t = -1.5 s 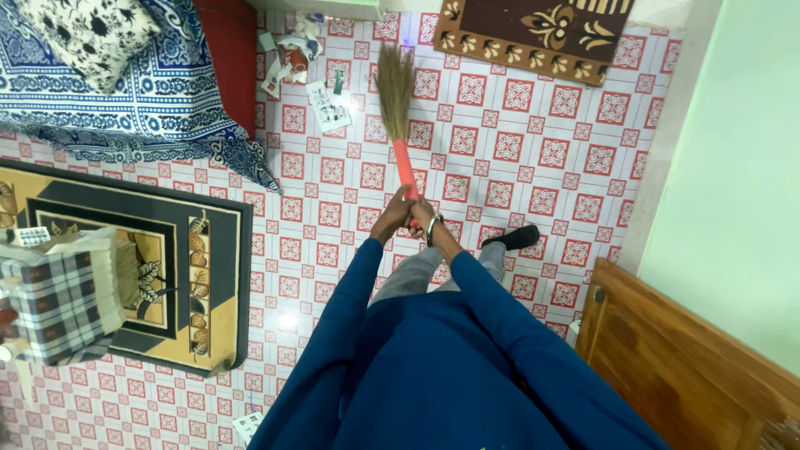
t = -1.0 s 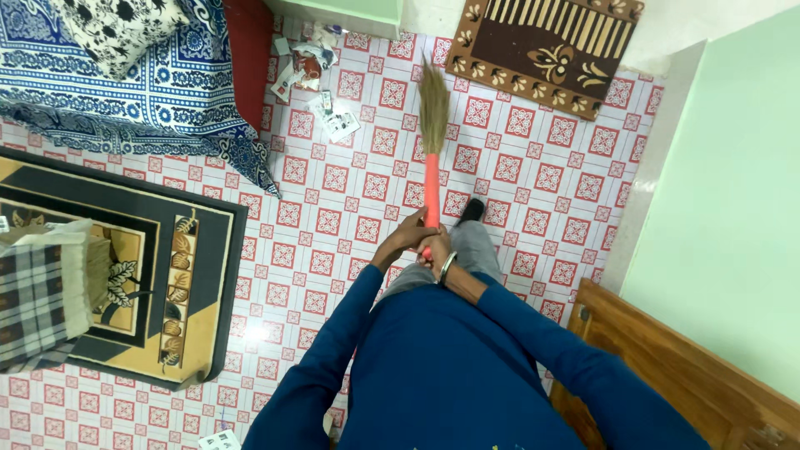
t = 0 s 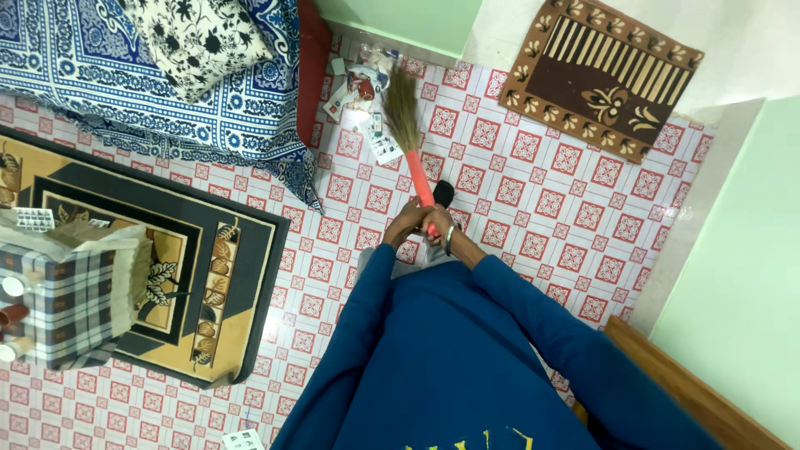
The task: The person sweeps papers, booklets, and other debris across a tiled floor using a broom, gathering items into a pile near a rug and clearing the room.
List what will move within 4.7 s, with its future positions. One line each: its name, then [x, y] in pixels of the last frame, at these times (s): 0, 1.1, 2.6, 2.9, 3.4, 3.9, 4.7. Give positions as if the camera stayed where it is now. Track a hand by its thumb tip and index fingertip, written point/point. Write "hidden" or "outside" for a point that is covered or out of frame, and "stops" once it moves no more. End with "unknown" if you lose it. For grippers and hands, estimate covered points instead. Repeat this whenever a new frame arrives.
grass broom with pink handle: [412, 153] [353, 238] [354, 257] [311, 231] [272, 190] [281, 235] [325, 115]
left hand: [435, 208]/[432, 204] [369, 271]/[359, 275] [363, 276]/[358, 286] [315, 251]/[314, 264] [306, 228]/[307, 232] [326, 279]/[342, 281] [371, 156]/[379, 159]
right hand: [424, 226]/[425, 215] [341, 283]/[337, 285] [334, 291]/[332, 299] [297, 267]/[300, 274] [290, 251]/[292, 253] [319, 313]/[320, 285] [374, 177]/[373, 154]

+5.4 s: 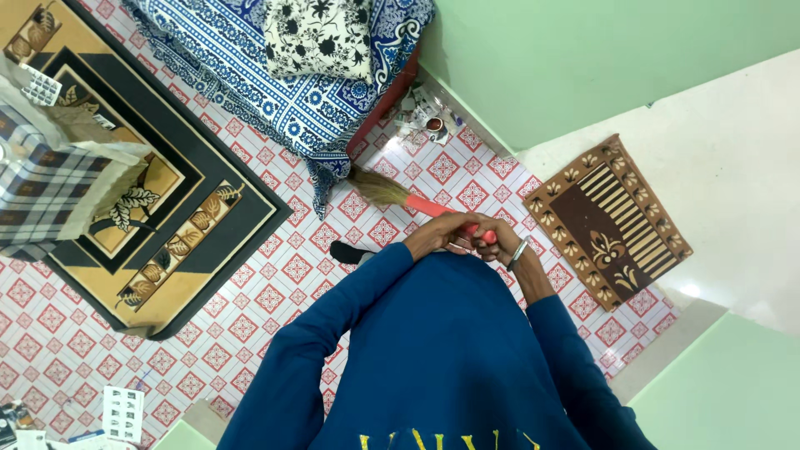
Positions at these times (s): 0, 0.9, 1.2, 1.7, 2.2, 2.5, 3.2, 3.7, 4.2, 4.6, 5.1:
grass broom with pink handle: [410, 201] [335, 238] [259, 253] [188, 176] [219, 261] [129, 185] [82, 90] outside outside outside outside
left hand: [479, 218]/[479, 227] [387, 231]/[388, 230] [311, 238]/[322, 239] [252, 194]/[264, 196] [225, 189]/[253, 187] [178, 158]/[196, 156] [99, 72]/[119, 65] outside/[22, 5] outside outside outside
right hand: [479, 231]/[468, 225] [403, 267]/[389, 235] [322, 270]/[307, 239] [262, 215]/[259, 202] [246, 180]/[242, 191] [181, 139]/[163, 133] [116, 101]/[132, 92] outside/[10, 16] outside outside outside

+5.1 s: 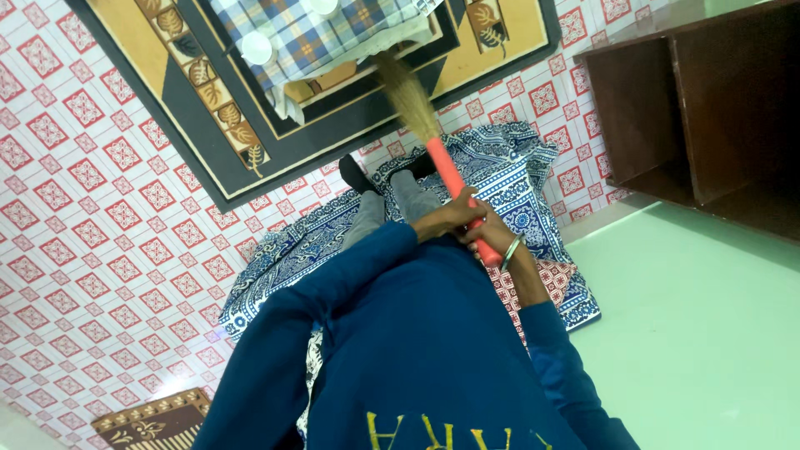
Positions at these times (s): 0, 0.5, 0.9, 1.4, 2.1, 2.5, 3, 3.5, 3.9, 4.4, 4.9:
grass broom with pink handle: [432, 143] [379, 146] [357, 162] [410, 106] [335, 171] [371, 142] [257, 204] [289, 133] [259, 178] [236, 136] [205, 174]
left hand: [482, 212]/[476, 193] [418, 176]/[416, 171] [417, 210]/[417, 202] [426, 156]/[432, 143] [403, 223]/[405, 210] [398, 200]/[406, 189] [323, 216]/[322, 207] [342, 181]/[339, 167] [309, 197]/[305, 184] [307, 185]/[295, 168] [263, 172]/[251, 166]
right hand: [467, 240]/[471, 197] [408, 203]/[405, 175] [398, 238]/[393, 198] [408, 173]/[420, 150] [397, 253]/[387, 210] [380, 224]/[385, 193] [323, 245]/[311, 230] [332, 194]/[326, 166] [309, 214]/[297, 198] [307, 199]/[297, 166] [275, 194]/[250, 173]

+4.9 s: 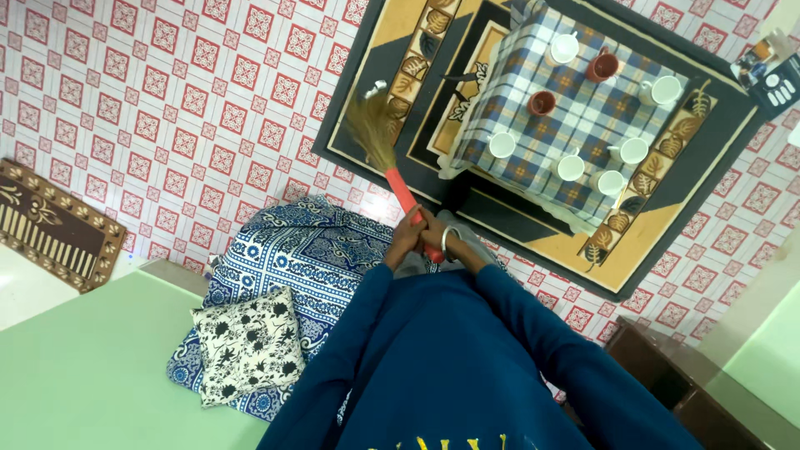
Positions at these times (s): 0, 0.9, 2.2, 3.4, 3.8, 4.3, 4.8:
grass broom with pink handle: [391, 172] [382, 92] outside outside outside outside outside
left hand: [429, 218]/[422, 200] [413, 130]/[417, 125] outside outside outside outside outside
right hand: [418, 237]/[416, 203] [393, 149]/[399, 123] outside outside outside outside outside

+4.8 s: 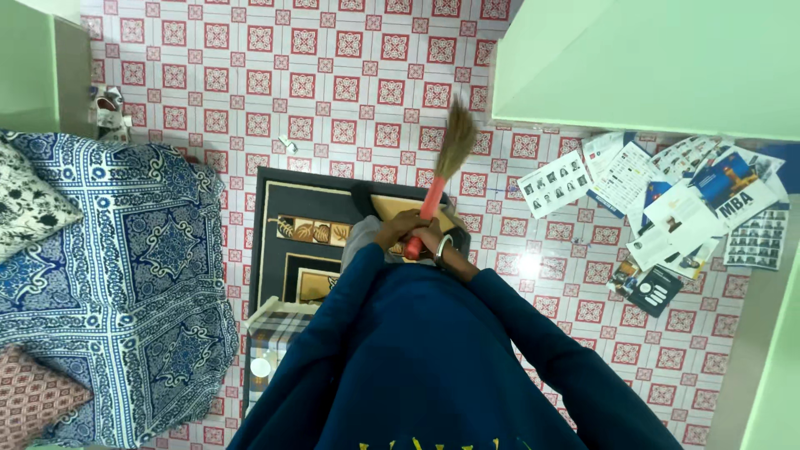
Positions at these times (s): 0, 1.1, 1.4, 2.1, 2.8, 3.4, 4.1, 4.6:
grass broom with pink handle: [439, 180] [275, 167] [260, 128] [190, 28] outside outside outside outside
left hand: [430, 219]/[431, 218] [324, 151]/[337, 162] [296, 122]/[301, 135] [243, 35]/[233, 52] outside outside outside outside
right hand: [415, 231]/[420, 224] [329, 177]/[330, 172] [295, 150]/[292, 144] [244, 49]/[232, 35] [172, 5]/[178, 6] outside outside outside

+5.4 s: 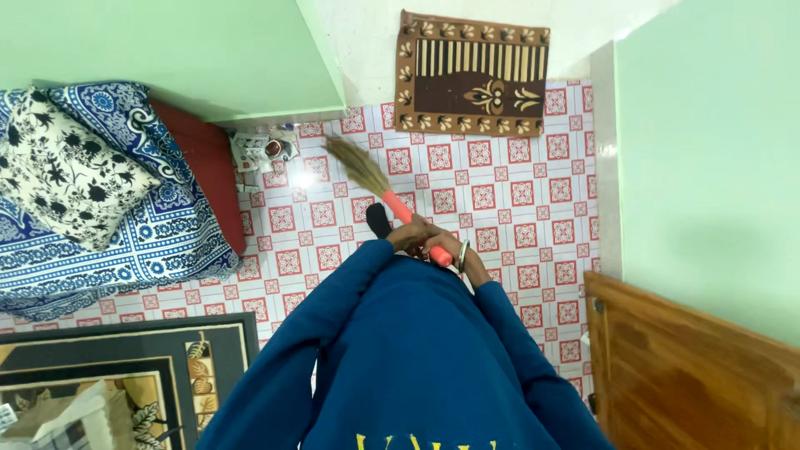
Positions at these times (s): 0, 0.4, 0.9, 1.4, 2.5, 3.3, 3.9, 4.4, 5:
grass broom with pink handle: [388, 195] [419, 112] [417, 101] [391, 172] [313, 337] [310, 360] [314, 406] [320, 384] [293, 350]
left hand: [440, 233]/[424, 232] [446, 178]/[444, 163] [470, 121]/[462, 130] [457, 150]/[444, 158] [330, 304]/[336, 294] [323, 340]/[328, 323] [346, 381]/[344, 376] [345, 356]/[347, 352] [341, 350]/[331, 346]
right hand: [426, 248]/[418, 239] [438, 195]/[439, 160] [472, 138]/[459, 124] [475, 168]/[449, 161] [365, 291]/[358, 291] [339, 348]/[346, 344] [358, 410]/[359, 407] [358, 376]/[363, 372] [351, 365]/[355, 357]

